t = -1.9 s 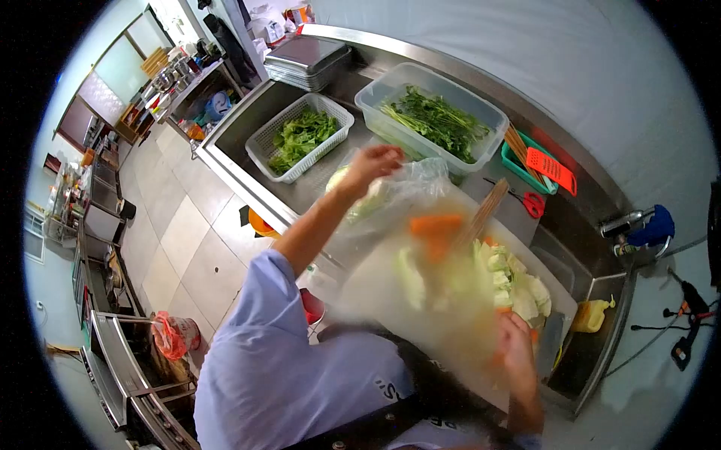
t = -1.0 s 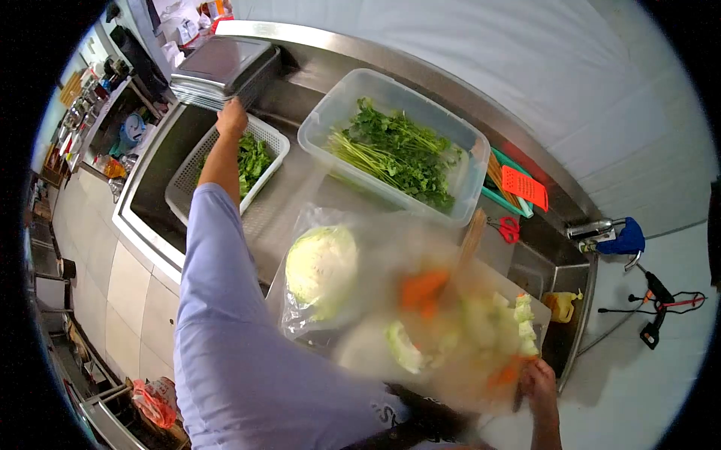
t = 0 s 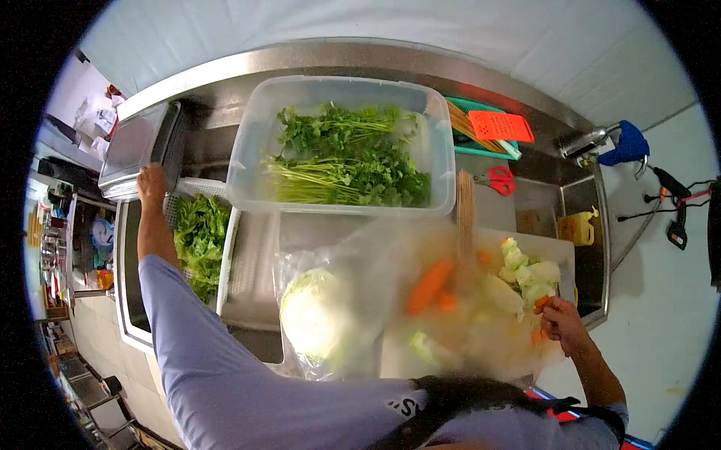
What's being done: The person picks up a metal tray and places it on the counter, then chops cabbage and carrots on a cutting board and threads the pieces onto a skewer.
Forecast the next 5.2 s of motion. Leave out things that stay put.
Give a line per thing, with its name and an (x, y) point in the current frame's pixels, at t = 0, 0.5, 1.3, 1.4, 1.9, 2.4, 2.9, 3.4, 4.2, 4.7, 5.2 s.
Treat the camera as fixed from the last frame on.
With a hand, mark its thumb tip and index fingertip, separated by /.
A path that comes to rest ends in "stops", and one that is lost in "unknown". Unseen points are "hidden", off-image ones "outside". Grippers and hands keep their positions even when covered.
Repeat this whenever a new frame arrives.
metal tray: (137, 144) (124, 136) (85, 186) (81, 214) (136, 164) (415, 172) (413, 167) (410, 170) (411, 177) stops
cabbage and carrot skewer: (525, 273) (507, 261) (510, 244) (510, 245) (545, 238) (499, 210) (385, 218) (381, 212) (374, 221) stops
left hand: (156, 172)/(155, 169) (119, 155)/(115, 146) (91, 238)/(86, 249) (96, 261)/(92, 275) (147, 264)/(157, 252) (339, 224)/(340, 222) (312, 200)/(331, 209) (311, 214)/(331, 219) (371, 237)/(382, 234) (401, 271)/(410, 266) (429, 333)/(436, 327)
right hand: (545, 309)/(541, 313) (534, 299)/(528, 298) (534, 282)/(528, 286) (533, 281)/(528, 285) (561, 281)/(551, 283) (538, 249)/(528, 251) (440, 234)/(435, 221) (445, 228)/(441, 223) (483, 253)/(472, 236) (562, 429)/(546, 412) outside/(570, 442)

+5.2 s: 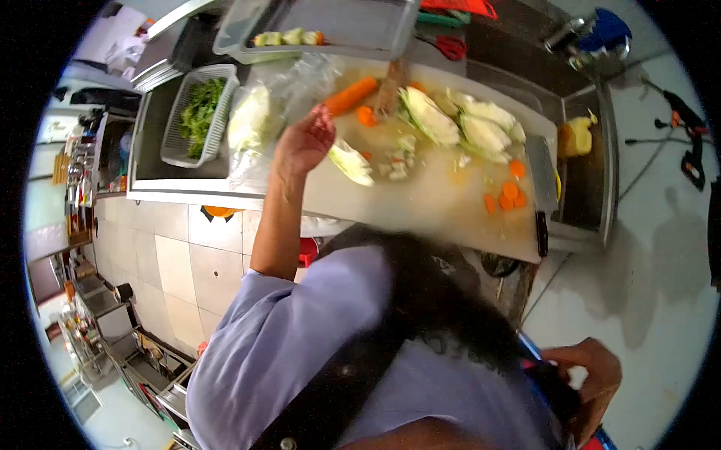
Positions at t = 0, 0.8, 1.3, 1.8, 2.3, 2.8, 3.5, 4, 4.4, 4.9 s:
thin cabbage wedge: (351, 162) (351, 162) (350, 160) (346, 164) (348, 165) (374, 144) (393, 160) (416, 179) (425, 188) (417, 192)
left hand: (312, 110)/(320, 106) (366, 180)/(368, 175) (333, 140)/(321, 137) (334, 153)/(329, 150) (333, 151)/(329, 148) (354, 150)/(349, 140) (382, 151)/(391, 142) (409, 169)/(428, 158) (422, 185)/(432, 169) (424, 195)/(429, 175)
right hand: (534, 401)/(510, 360) (423, 202)/(420, 195) (423, 190)/(416, 173) (399, 171)/(391, 152) (378, 172)/(382, 140) (369, 168)/(373, 140) (428, 155)/(430, 130) (445, 150)/(441, 143) (455, 154)/(452, 136) (443, 176)/(443, 146)

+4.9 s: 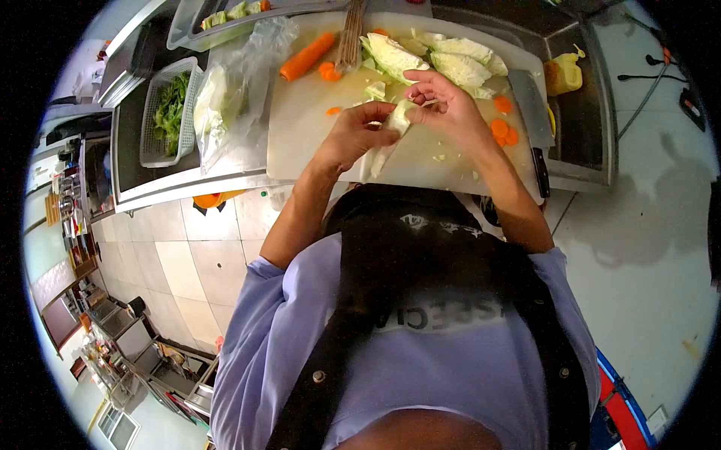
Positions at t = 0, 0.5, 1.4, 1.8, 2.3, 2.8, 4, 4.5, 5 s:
thin cabbage wedge: (389, 135) (406, 128) stops
black-handled kitchen knife: (533, 121) (533, 121) (533, 121) (534, 119) (513, 130) (450, 156) (445, 151) (437, 152) (441, 163)
left hand: (396, 136)/(399, 115) (410, 141)/(400, 123) (394, 146)/(403, 135) (396, 145)/(403, 135) (397, 146)/(401, 135) (397, 147)/(403, 133) (399, 146)/(405, 132) (400, 144)/(403, 132) (397, 149)/(397, 138)
right hand: (411, 110)/(406, 78) (420, 124)/(423, 101) (429, 125)/(437, 100) (531, 161)/(546, 144) (524, 181)/(534, 166) (480, 208)/(485, 183) (477, 202)/(486, 190) (465, 196)/(473, 186) (475, 215)/(479, 198)

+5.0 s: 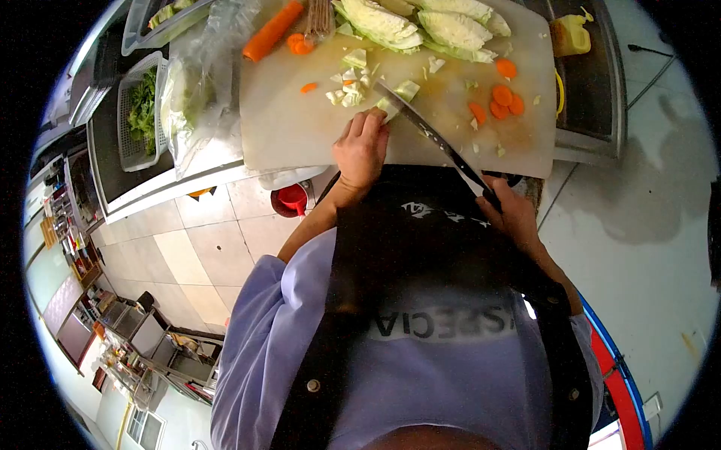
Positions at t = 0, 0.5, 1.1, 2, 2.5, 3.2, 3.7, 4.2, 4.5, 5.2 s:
thin cabbage wedge: (392, 103) (396, 101) (399, 98) (382, 113) (383, 112) (376, 120) (379, 113) stops
black-handled kitchen knife: (437, 141) (433, 146) (431, 140) (442, 130) (436, 137) (428, 144) (416, 162) (410, 161) (411, 159) (399, 147)
left hand: (384, 127)/(384, 115) (387, 125)/(385, 119) (386, 125)/(386, 118) (381, 129)/(371, 109) (377, 125)/(371, 111) (335, 141)/(312, 120) (365, 143)/(360, 135) (364, 144)/(359, 137) (365, 141)/(364, 133) (359, 141)/(358, 136)
right hand: (477, 201)/(481, 179) (477, 207)/(480, 185) (465, 194)/(475, 182) (479, 194)/(486, 174) (475, 199)/(480, 178) (473, 207)/(478, 182) (463, 217)/(467, 191) (467, 217)/(465, 194) (461, 212)/(462, 189) (442, 193)/(449, 175)

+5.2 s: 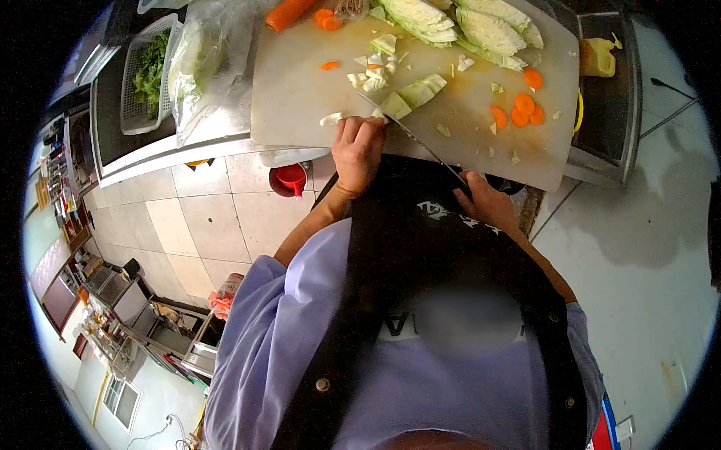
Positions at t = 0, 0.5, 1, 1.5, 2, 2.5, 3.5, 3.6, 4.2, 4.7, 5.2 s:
black-handled kitchen knife: (419, 141) (417, 136) (491, 121) (540, 133) (445, 119) (462, 111) (376, 113) (376, 113) (381, 120) (377, 130) (377, 128)
small cabbage end piece: hidden (343, 107) (338, 107) (344, 108) (342, 111) (347, 107) (321, 95) stops
left hand: (377, 129)/(379, 123) (334, 113)/(331, 104) (336, 120)/(325, 100) (346, 125)/(330, 96) (342, 134)/(334, 94) (332, 109)/(348, 95) (323, 109)/(305, 90) (316, 104)/(298, 85) (287, 96)/(278, 87) (328, 115)/(319, 103) (330, 117)/(323, 108)
right hand: (454, 193)/(463, 176) (460, 191)/(466, 171) (504, 190)/(516, 170) (530, 195)/(541, 184) (484, 194)/(492, 169) (488, 191)/(498, 170) (425, 179)/(436, 154) (426, 179)/(437, 155) (427, 186)/(437, 160) (425, 192)/(433, 166) (424, 183)/(437, 166)

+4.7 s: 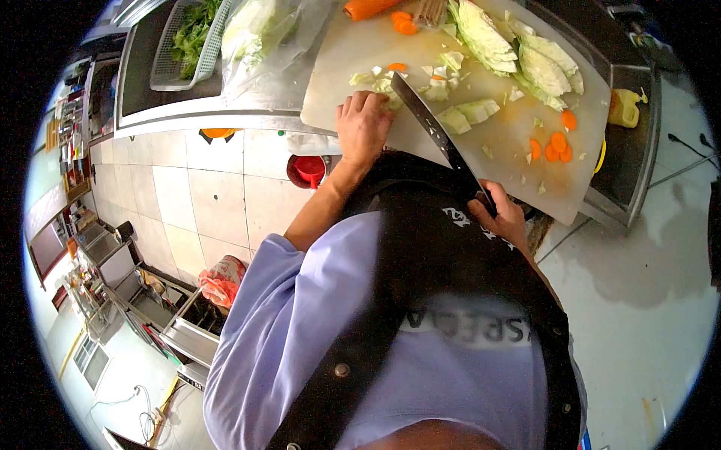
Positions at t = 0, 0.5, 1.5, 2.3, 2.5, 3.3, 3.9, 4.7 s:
black-handled kitchen knife: (440, 137) (436, 136) (593, 171) (586, 160) (586, 162) (585, 168) stops
left hand: (389, 113)/(385, 99) (391, 115)/(387, 104) (383, 112)/(374, 101) (428, 55)/(423, 41) (421, 51)/(414, 38) (416, 11)/(410, 9) (419, 1)/outside (411, 13)/(414, 5)
right hand: (470, 203)/(479, 181) (466, 196)/(479, 182) (577, 208)/(591, 206) (567, 198)/(579, 190) (568, 201)/(584, 191) (517, 103)/(516, 88) (447, 29)/(447, 22) (443, 23)/(442, 16)

